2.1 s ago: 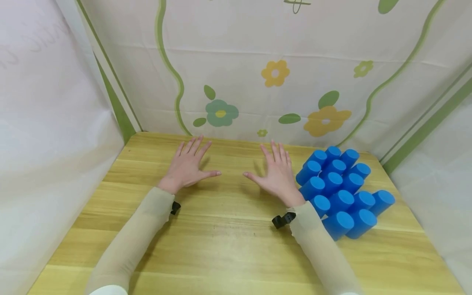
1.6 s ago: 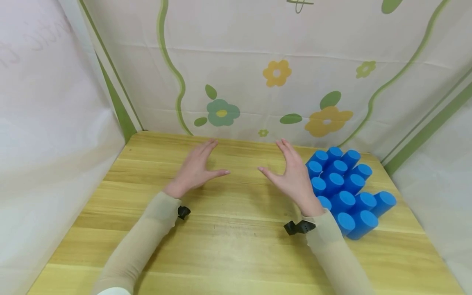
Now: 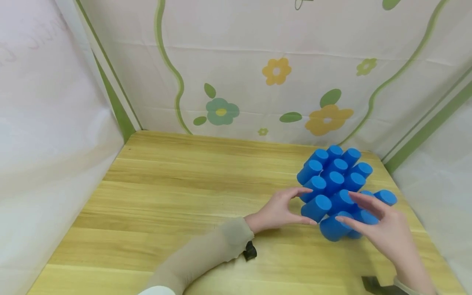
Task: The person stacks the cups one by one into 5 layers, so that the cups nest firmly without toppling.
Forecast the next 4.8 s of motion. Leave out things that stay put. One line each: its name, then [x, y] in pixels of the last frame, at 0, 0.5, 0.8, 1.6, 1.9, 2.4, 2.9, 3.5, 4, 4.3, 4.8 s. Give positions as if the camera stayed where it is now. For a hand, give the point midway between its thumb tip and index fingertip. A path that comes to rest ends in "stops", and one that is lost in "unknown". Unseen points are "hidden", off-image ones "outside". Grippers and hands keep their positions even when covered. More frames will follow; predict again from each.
blue plastic cup: [316, 208] [319, 207] [319, 208] [304, 196] [286, 181] [242, 167] [206, 161] [178, 151] [171, 150] stops
blue plastic cup: [336, 227] [339, 226] [338, 227] [332, 225] [333, 225] [333, 225] [332, 224] [332, 224] [331, 223] [324, 221] [290, 209]
left hand: [315, 208] [325, 207] [324, 209] [309, 194] [289, 178] [242, 164] [205, 157] [175, 147] [167, 146] stops
right hand: [347, 206] [345, 216] [343, 217] [337, 217] [336, 219] [336, 219] [336, 220] [335, 219] [336, 219] [328, 217] [295, 205]

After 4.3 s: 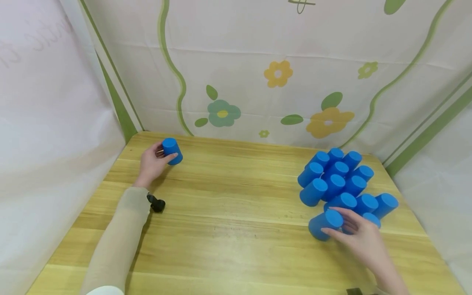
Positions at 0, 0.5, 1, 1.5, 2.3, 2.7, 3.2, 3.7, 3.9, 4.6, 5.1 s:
blue plastic cup: [326, 224] [294, 211] [262, 201] [240, 187] [207, 166] [201, 156] [193, 152] stops
left hand: [168, 147] [167, 148] [168, 147] [167, 148] [167, 148] [168, 147] [167, 147] [167, 148] [166, 147] [177, 137] [199, 147]
right hand: [329, 219] [296, 207] [264, 199] [240, 183] [208, 159] [199, 150] [195, 150] [192, 152] [196, 150] [224, 146] [248, 159]

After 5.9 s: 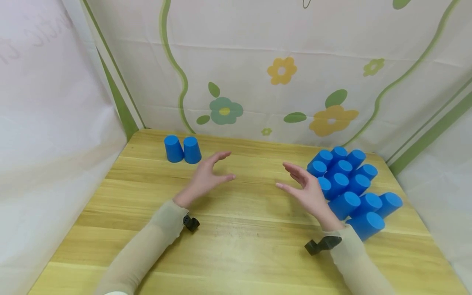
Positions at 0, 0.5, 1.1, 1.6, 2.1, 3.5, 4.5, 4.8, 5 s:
blue plastic cup: [324, 187] [324, 187] [324, 187] [324, 187] [319, 189] [299, 178] [242, 156] [224, 153] [216, 153]
blue plastic cup: [344, 205] [344, 205] [344, 205] [344, 205] [344, 205] [335, 205] stops
left hand: [233, 164] [255, 164] [286, 174] [307, 191] [319, 191] [302, 179] [243, 155] [223, 151] [215, 151]
right hand: [283, 174] [308, 175] [342, 182] [358, 194] [357, 197] [343, 200] [343, 201] unknown

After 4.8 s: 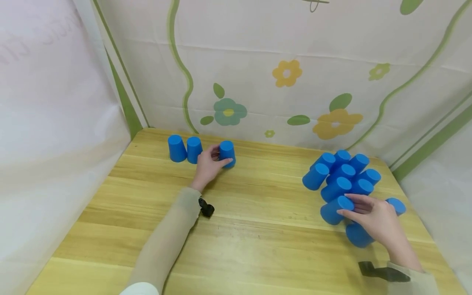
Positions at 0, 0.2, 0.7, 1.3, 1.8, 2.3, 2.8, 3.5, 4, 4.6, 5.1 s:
blue plastic cup: [227, 154] [220, 154] [217, 154] [213, 152] stops
blue plastic cup: [336, 210] [337, 209] [337, 210] [336, 210] [308, 196] [268, 181] [247, 163] [233, 152] stops
left hand: [226, 152] [219, 151] [215, 149] [212, 144] [211, 143] [209, 138] [214, 138] [214, 139] [218, 142] [225, 169] [238, 170]

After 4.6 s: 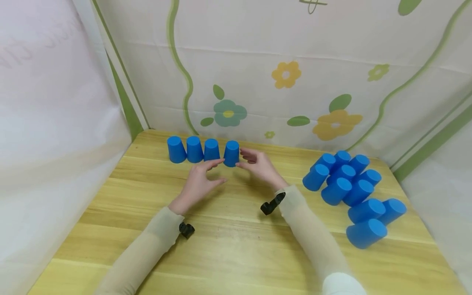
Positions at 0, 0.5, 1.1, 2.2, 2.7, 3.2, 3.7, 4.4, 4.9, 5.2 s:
blue plastic cup: [316, 177] [316, 177] [316, 177] [316, 177] [317, 176] [318, 176] [320, 177] [314, 173] [294, 163] [277, 161]
left hand: [225, 170] [238, 171] [273, 178] [315, 171] [319, 175] [321, 176] [323, 174] [318, 169] [297, 159] [279, 155]
right hand: [239, 156] [279, 167] [343, 179] [382, 224] [380, 227] stops

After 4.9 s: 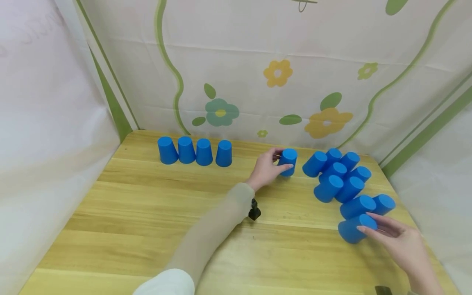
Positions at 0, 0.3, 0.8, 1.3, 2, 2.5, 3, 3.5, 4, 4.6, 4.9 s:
blue plastic cup: [288, 162] [270, 160] [251, 155] [248, 155] [246, 153] [246, 153] stops
left hand: [290, 157] [272, 154] [253, 150] [250, 146] [249, 142] [248, 143] [260, 145] [300, 171] [336, 187] [337, 189] [335, 183]

